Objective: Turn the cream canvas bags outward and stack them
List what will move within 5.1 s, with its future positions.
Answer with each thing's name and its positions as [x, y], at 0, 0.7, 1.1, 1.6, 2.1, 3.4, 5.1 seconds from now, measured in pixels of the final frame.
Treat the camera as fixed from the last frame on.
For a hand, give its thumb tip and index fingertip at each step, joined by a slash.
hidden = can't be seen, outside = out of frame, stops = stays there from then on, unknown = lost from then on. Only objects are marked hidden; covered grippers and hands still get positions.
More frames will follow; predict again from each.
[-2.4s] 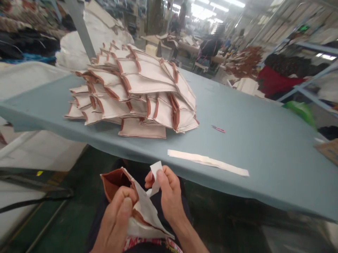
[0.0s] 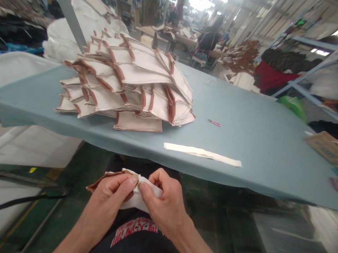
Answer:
cream canvas bag with brown lining: [129, 191] [131, 188] [134, 189] [137, 200] [132, 209] [117, 205] [121, 207]
white fabric strip: [148, 188] [146, 188] [145, 188] [144, 191] [136, 203] [129, 241] [127, 237]
left hand: [140, 177]/[132, 199] [139, 188]/[140, 195] [143, 191]/[145, 195] [142, 192]/[145, 198] [136, 200]/[138, 205] [127, 206]/[126, 221] unknown
right hand: [140, 182]/[150, 193] [140, 184]/[149, 192] [145, 184]/[152, 193] [141, 185]/[150, 195] [136, 198]/[146, 205] [99, 239]/[128, 206] [110, 203]/[139, 205]

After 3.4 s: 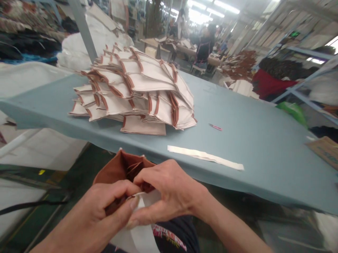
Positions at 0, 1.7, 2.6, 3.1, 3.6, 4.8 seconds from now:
cream canvas bag with brown lining: [129, 197] [134, 198] [139, 193] [137, 203] [126, 213] [145, 207]
white fabric strip: [142, 228] [141, 223] [140, 240] [135, 249] [93, 241] [125, 232]
right hand: [118, 223]/[139, 199] [128, 191]/[149, 198] [136, 207]/[144, 214] [148, 188]/[153, 192] [152, 183]/[150, 195] [153, 186]/[153, 189]

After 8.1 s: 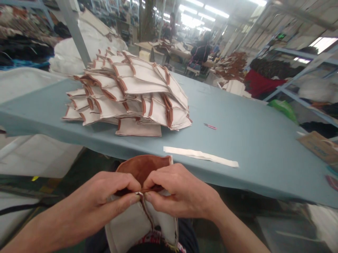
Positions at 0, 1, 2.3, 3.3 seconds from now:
cream canvas bag with brown lining: [143, 209] [143, 206] [134, 212] [135, 207]
left hand: [134, 193]/[133, 205] [135, 192]/[135, 207] [134, 196]/[128, 213] [129, 209]/[128, 223]
right hand: [149, 196]/[149, 200] [148, 192]/[147, 193] [143, 189]/[145, 204] [145, 202]/[144, 207]

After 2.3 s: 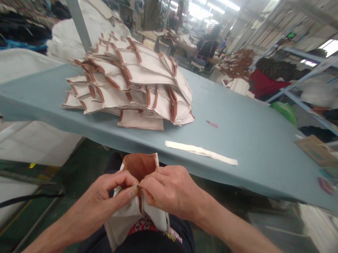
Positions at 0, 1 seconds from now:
left hand: [138, 187]/[131, 203] [132, 199]/[130, 212]
right hand: [147, 180]/[147, 195] [147, 193]/[146, 197]

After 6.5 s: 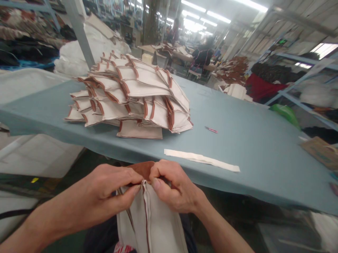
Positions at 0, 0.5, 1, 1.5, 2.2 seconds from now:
cream canvas bag with brown lining: [149, 214] [148, 222] [138, 224] [140, 222] [142, 221]
right hand: [154, 183]/[160, 190] [145, 192]/[157, 191] [132, 213]/[153, 196] [144, 195]/[150, 194] [142, 197]/[157, 199]

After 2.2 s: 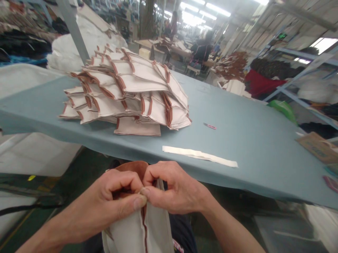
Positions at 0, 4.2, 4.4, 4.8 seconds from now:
cream canvas bag with brown lining: [138, 218] [132, 215] [132, 218] [138, 191]
right hand: [139, 194]/[154, 196] [141, 200]/[163, 187] [143, 190]/[163, 185] [138, 190]/[157, 184]

